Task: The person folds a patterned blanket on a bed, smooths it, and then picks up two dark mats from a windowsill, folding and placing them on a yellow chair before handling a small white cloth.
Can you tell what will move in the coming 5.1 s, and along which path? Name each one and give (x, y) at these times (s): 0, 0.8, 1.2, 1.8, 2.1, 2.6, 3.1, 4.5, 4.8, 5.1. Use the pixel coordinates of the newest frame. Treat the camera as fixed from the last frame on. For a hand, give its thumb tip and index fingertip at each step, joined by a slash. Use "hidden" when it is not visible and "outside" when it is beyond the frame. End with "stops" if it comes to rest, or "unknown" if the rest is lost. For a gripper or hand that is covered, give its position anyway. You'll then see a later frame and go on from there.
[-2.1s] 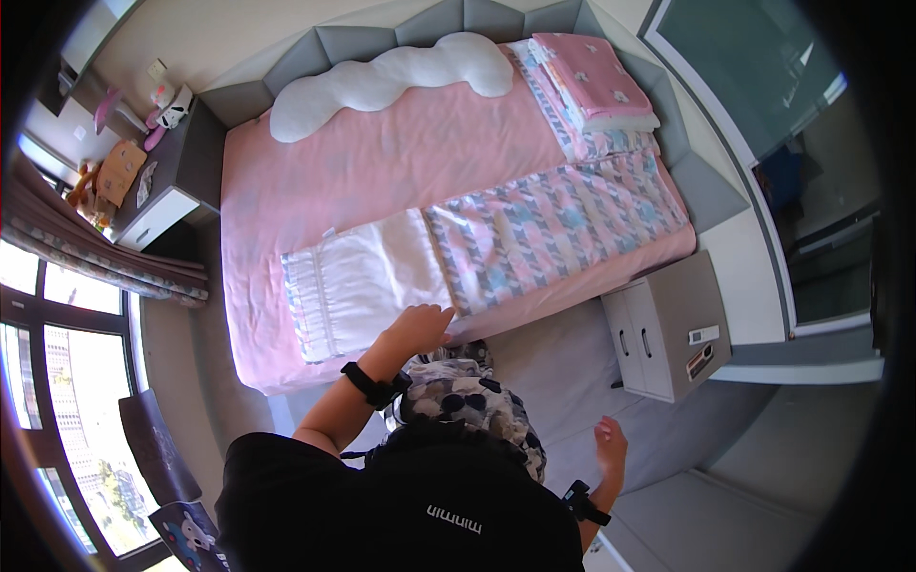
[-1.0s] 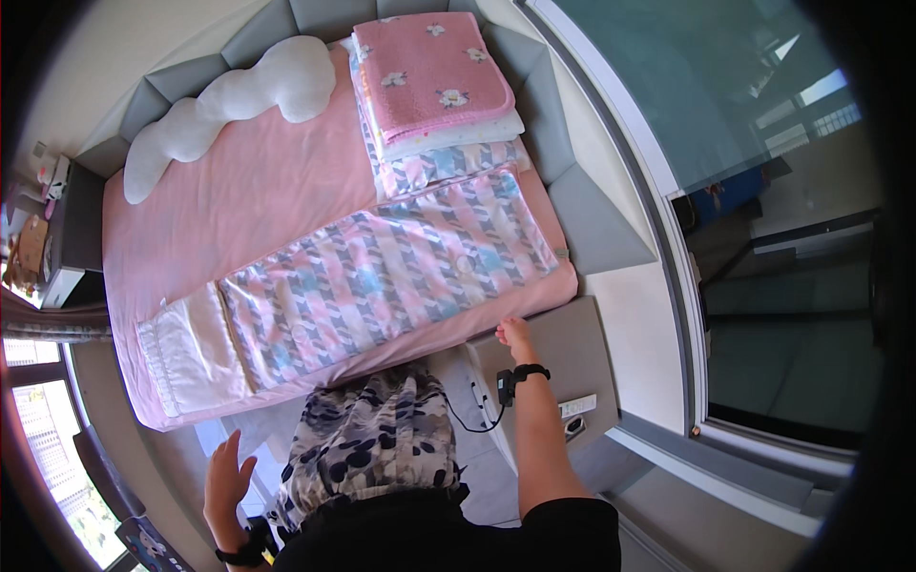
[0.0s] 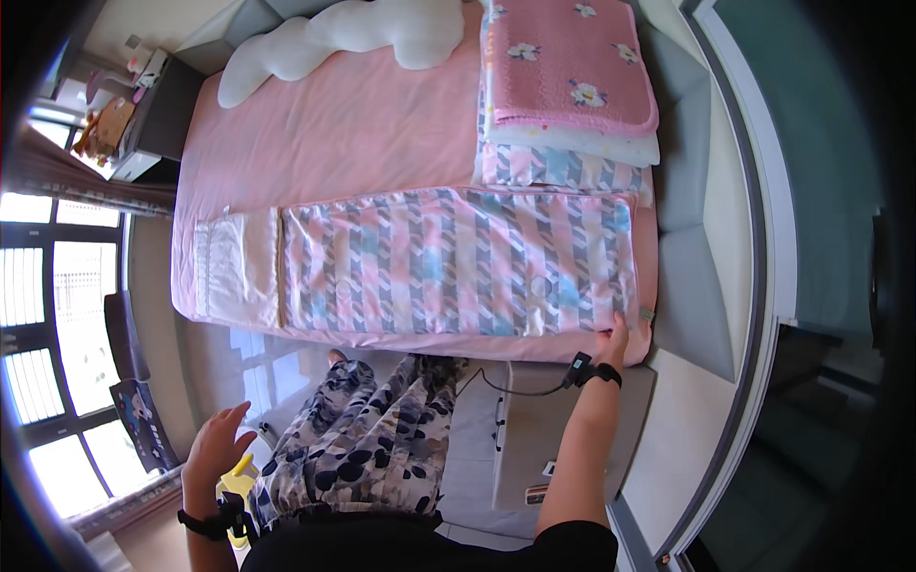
pink, blue and grey patterned blanket: (422, 263) (321, 247) (299, 268) (299, 268) (299, 268) (299, 268) (299, 268) (292, 275) (294, 268) (295, 268)
left hand: (252, 434)/(244, 402) (211, 419)/(203, 396) (192, 368)/(188, 352) (195, 356)/(195, 337) (194, 361)/(192, 341) (197, 388)/(193, 364) (190, 397)/(186, 373) (193, 396)/(189, 374) (197, 390)/(192, 371) (197, 397)/(191, 379)
right hand: (617, 308)/(613, 306) (276, 326)/(273, 302) (294, 356)/(300, 336) (338, 390)/(350, 373) (356, 351)/(368, 335) (414, 351)/(419, 349) (397, 363)/(391, 346) (413, 334)/(420, 331) (377, 203)/(377, 189) (373, 197)/(376, 189)

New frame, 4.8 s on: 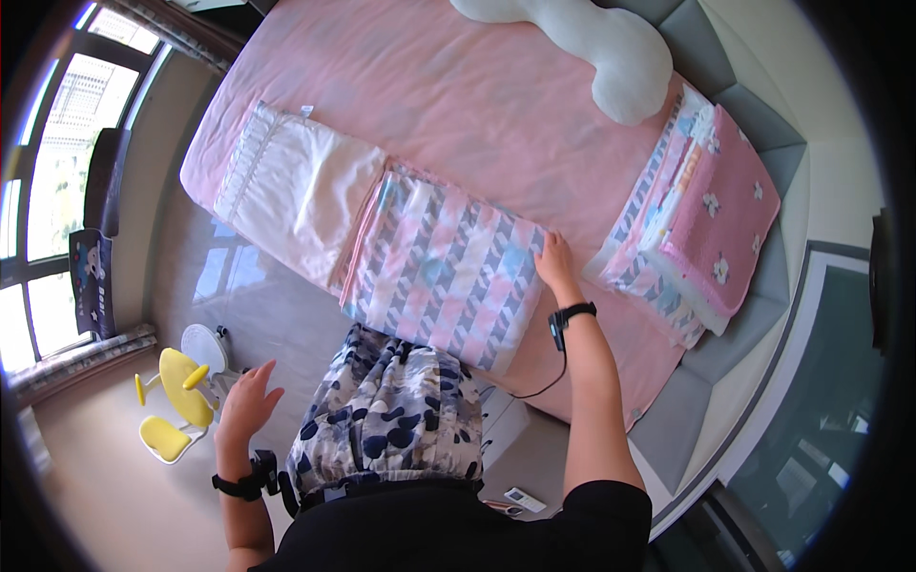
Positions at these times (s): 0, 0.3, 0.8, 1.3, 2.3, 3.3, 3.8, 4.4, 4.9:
pink, blue and grey patterned blanket: (386, 239) (383, 236) (381, 234) (380, 235) (389, 238) (339, 210) (318, 204) (336, 211) (332, 208)
left hand: (278, 389)/(269, 358) (272, 394)/(261, 365) (276, 395)/(266, 366) (276, 401)/(266, 374) (280, 344)/(279, 317) (153, 264)/(158, 245) (156, 248)/(163, 229) (147, 270)/(152, 251) (138, 252)/(145, 237)
right hand: (537, 249)/(543, 236) (529, 236)/(534, 229) (526, 236)/(527, 226) (534, 237)/(535, 237) (507, 358)/(514, 335) (348, 252)/(362, 249) (320, 265)/(327, 264) (311, 246)/(329, 248) (315, 219)/(332, 222)

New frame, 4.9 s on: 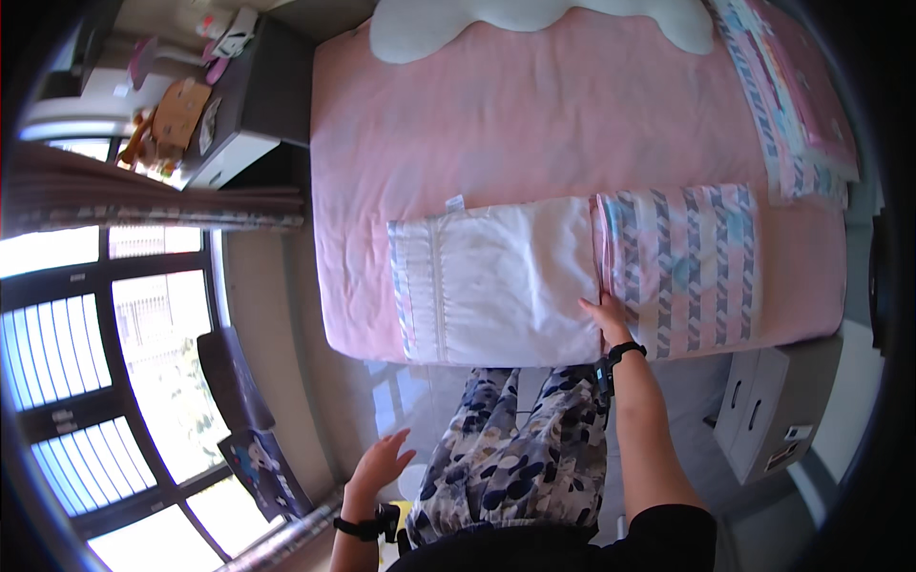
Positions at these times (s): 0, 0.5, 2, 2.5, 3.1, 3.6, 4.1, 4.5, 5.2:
pink, blue and grey patterned blanket: (580, 279) (565, 278) (565, 278) (565, 279) (546, 284) (531, 283) (519, 285) (560, 330) (730, 341)
left hand: (411, 446)/(405, 425) (344, 423)/(341, 402) (336, 386)/(337, 364) (341, 377)/(342, 354) (374, 336)/(373, 327) (406, 322)/(399, 312) (399, 316)/(402, 307) (458, 368)/(458, 303) (699, 438)/(716, 401)
right hand: (579, 298)/(590, 291) (506, 273)/(516, 264) (586, 298)/(594, 289) (583, 301)/(595, 286) (561, 369)/(564, 342) (537, 370)/(540, 351) (596, 479)/(605, 468) (647, 451)/(651, 438) (693, 460)/(693, 451)

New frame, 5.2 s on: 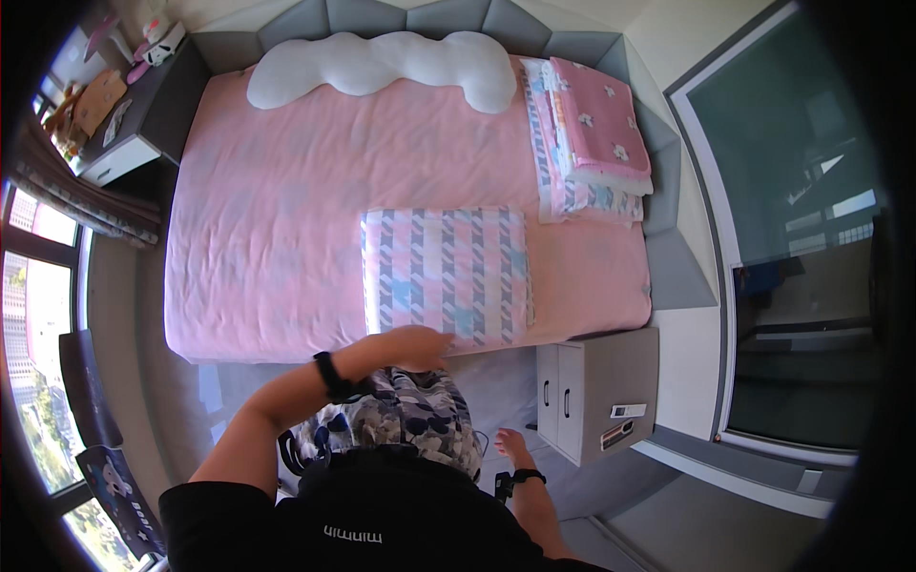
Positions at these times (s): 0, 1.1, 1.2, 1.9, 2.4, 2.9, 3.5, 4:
pink, blue and grey patterned blanket: (447, 275) (466, 268) (469, 267) (475, 257) (475, 264) (546, 246) (471, 255) (421, 265)
left hand: (442, 361)/(454, 332) (372, 370)/(357, 340) (379, 375)/(362, 346) (438, 415)/(412, 391) (441, 440)/(417, 420) (436, 429)/(416, 408) (354, 399)/(340, 375) (374, 344)/(368, 331)
right hand: (496, 430)/(495, 424) (520, 322)/(524, 320) (520, 317)/(525, 315) (518, 276)/(522, 277) (525, 281)/(524, 287) (585, 243)/(586, 251) (428, 338)/(416, 326) (479, 363)/(475, 352)

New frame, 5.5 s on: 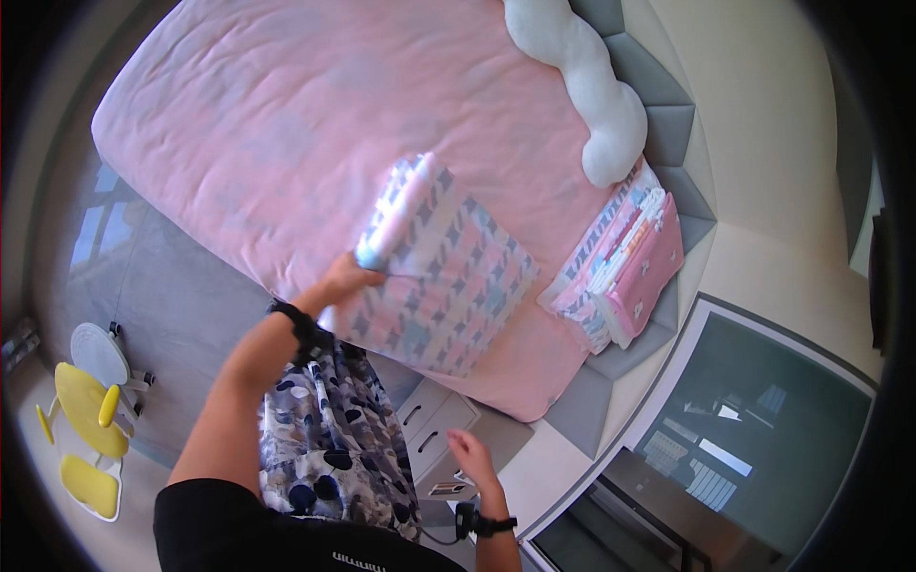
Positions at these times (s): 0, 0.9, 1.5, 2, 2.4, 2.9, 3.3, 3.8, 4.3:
pink, blue and grey patterned blanket: (434, 272) (376, 261) (402, 333) (493, 454) (600, 444) (724, 332) (665, 297) (659, 288) (643, 298)
left hand: (381, 273)/(368, 260) (266, 256)/(262, 247) (262, 270)/(257, 270) (403, 326)/(392, 320) (648, 368)/(640, 351) (800, 317)/(810, 317) (666, 319)/(680, 301) (627, 353)/(635, 332) (595, 415)/(605, 393)
right hand: (449, 436)/(449, 428) (390, 356)/(400, 347) (424, 404)/(429, 385) (491, 494)/(488, 476) (571, 485)/(570, 469) (679, 386)/(677, 377) (628, 318)/(621, 318) (624, 302)/(610, 312) (532, 413)/(528, 413)

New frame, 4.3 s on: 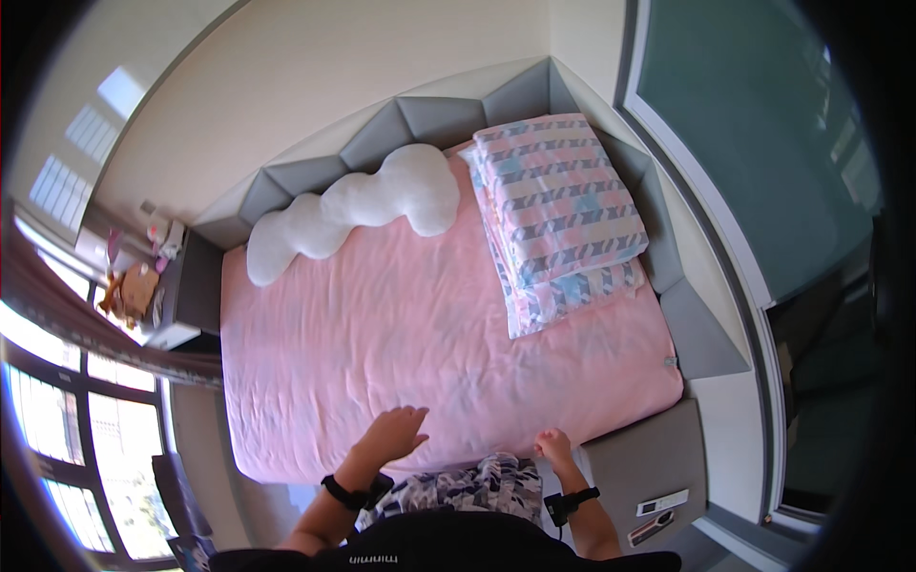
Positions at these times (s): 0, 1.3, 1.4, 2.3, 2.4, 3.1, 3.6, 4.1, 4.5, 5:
left hand: (427, 432)/(425, 408) (328, 534)/(323, 527) (331, 537)/(326, 530) outside outside outside outside outside/(280, 567) (288, 541)/(281, 526) (283, 537)/(278, 524)
right hand: (536, 432)/(537, 433) (397, 551)/(400, 550) (403, 553)/(405, 553) outside outside outside outside (438, 502)/(443, 498) (473, 435)/(490, 419) (441, 442)/(450, 438)

